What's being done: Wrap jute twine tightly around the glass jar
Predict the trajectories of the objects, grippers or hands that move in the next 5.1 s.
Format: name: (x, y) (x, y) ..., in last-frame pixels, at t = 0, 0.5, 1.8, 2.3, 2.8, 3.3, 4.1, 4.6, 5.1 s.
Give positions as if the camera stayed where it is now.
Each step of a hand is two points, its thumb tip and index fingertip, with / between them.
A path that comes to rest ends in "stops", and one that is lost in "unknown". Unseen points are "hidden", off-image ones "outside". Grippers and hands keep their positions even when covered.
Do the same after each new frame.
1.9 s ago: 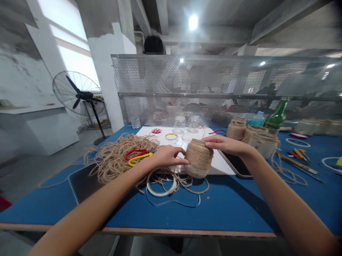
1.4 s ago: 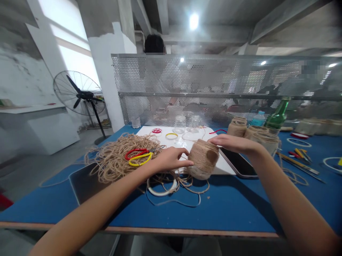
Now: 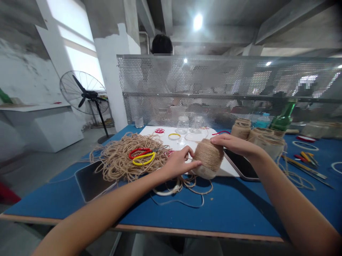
twine-wrapped glass jar: (208, 159) (209, 159) (203, 154) (201, 156) (204, 156) (204, 157) stops
loose bundle of jute twine: (128, 156) (128, 156) (128, 156) (128, 156) (128, 156) (128, 156) (134, 157) (140, 150) (157, 129)
red and yellow scissors: (145, 155) (145, 155) (145, 155) (145, 155) (145, 155) (145, 155) (145, 155) (150, 149) (169, 163)
left hand: (201, 163)/(193, 158) (194, 156)/(191, 156) (188, 148)/(190, 148) (189, 149)/(189, 152) (193, 147)/(198, 145) (198, 146)/(202, 145) (117, 163)/(129, 149) (138, 129)/(148, 130) (153, 103)/(157, 104)
right hand: (212, 142)/(210, 148) (213, 141)/(210, 148) (215, 140)/(211, 146) (214, 143)/(205, 147) (218, 147)/(211, 150) (210, 154)/(200, 146) (205, 159)/(197, 150) stops

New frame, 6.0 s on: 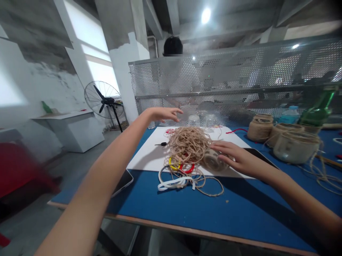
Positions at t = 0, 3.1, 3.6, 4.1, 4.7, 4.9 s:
white tape roll: (172, 177) (172, 177) (172, 177) (172, 177) (172, 177) (160, 165)
right hand: (221, 157)/(210, 148) (225, 159)/(212, 149) (225, 160)/(213, 150) (224, 154)/(213, 141) (225, 152)/(214, 144) (220, 156)/(208, 148)

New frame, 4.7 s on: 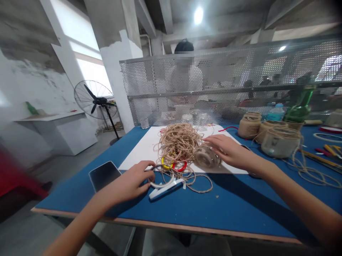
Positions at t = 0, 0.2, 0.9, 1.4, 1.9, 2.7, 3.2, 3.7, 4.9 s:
twine-wrapped glass jar: (207, 156) (206, 156) (212, 149) stops
white tape roll: (162, 176) (149, 165) (182, 145) (190, 154) (192, 154) (200, 150) (200, 163) (194, 167) (191, 169)
left hand: (149, 180)/(152, 182) (145, 161)/(148, 162) (173, 140)/(178, 138) (185, 155)/(191, 147) (184, 157)/(190, 153) (187, 157)/(188, 158) (187, 165)/(188, 163) (186, 163)/(186, 162) (182, 162)/(184, 163)
right hand: (214, 149)/(204, 142) (209, 153)/(198, 146) (196, 151)/(194, 157) (198, 161)/(190, 159) (192, 168)/(190, 164) (193, 165)/(189, 160) (198, 170)/(196, 159) (197, 166)/(195, 174) (199, 171)/(197, 179)

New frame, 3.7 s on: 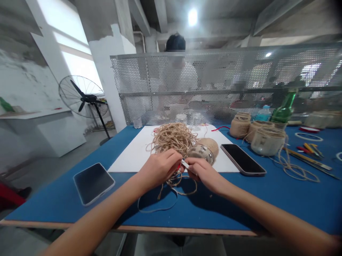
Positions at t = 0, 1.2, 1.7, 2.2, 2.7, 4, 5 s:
loose bundle of jute twine: (173, 139) (173, 139) (173, 139) (173, 139) (173, 139) hidden (159, 134)
red and yellow scissors: (175, 167) (175, 167) (175, 167) (175, 167) (175, 167) (175, 167) (159, 144)
white tape roll: (187, 167) (184, 169) (182, 168) (184, 169) (185, 176) stops
short white tape strip: hidden hidden hidden hidden (223, 145) (211, 145) (212, 140)
left hand: (179, 163)/(179, 162) (175, 163)/(177, 163) (193, 183)/(184, 186) (194, 183)/(178, 176) (168, 156)/(168, 159) unknown
right hand: (191, 166)/(188, 174) (192, 171)/(190, 179) (185, 182)/(183, 180) (186, 179)/(188, 181) (208, 146)/(214, 154) (200, 146)/(198, 144) (201, 142)/(198, 144)

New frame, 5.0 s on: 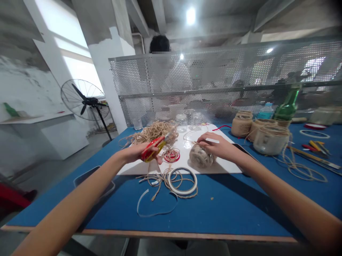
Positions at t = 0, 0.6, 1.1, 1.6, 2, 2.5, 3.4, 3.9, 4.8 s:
red and yellow scissors: (157, 146) (149, 161) (171, 164) (168, 164) (169, 163) (171, 162) (163, 157) (168, 168) (168, 168)
short white tape strip: (212, 141) (214, 139) (219, 140) (217, 141) (216, 140) (216, 140) (216, 139) (218, 138) (223, 137)
left hand: (161, 148)/(159, 157) (150, 173)/(144, 178) (173, 171)/(166, 179) (170, 172)/(160, 176) (173, 171)/(163, 172) (174, 168)/(164, 169) (164, 159)/(152, 163) (189, 145)/(189, 142) (202, 144)/(200, 146)
right hand: (201, 143)/(198, 145) (207, 141)/(200, 141) (204, 143)/(201, 136) (203, 144)/(200, 139) (203, 143)/(200, 140) (203, 144)/(200, 140) (202, 143)/(200, 140) (202, 143)/(200, 138) (210, 142)/(207, 134)

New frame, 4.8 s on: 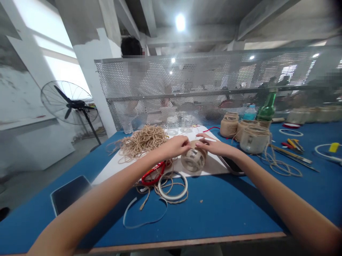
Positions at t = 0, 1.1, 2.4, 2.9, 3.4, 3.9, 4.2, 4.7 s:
short white tape strip: (210, 139) (207, 145) hidden hidden hidden (182, 157) stops
left hand: (190, 147)/(188, 149) (185, 155)/(184, 156) (160, 136)/(159, 138) (155, 146)/(155, 149) (163, 148)/(161, 151) (180, 157)/(178, 160) stops
right hand: (198, 145)/(196, 137) (193, 157)/(188, 140) stops

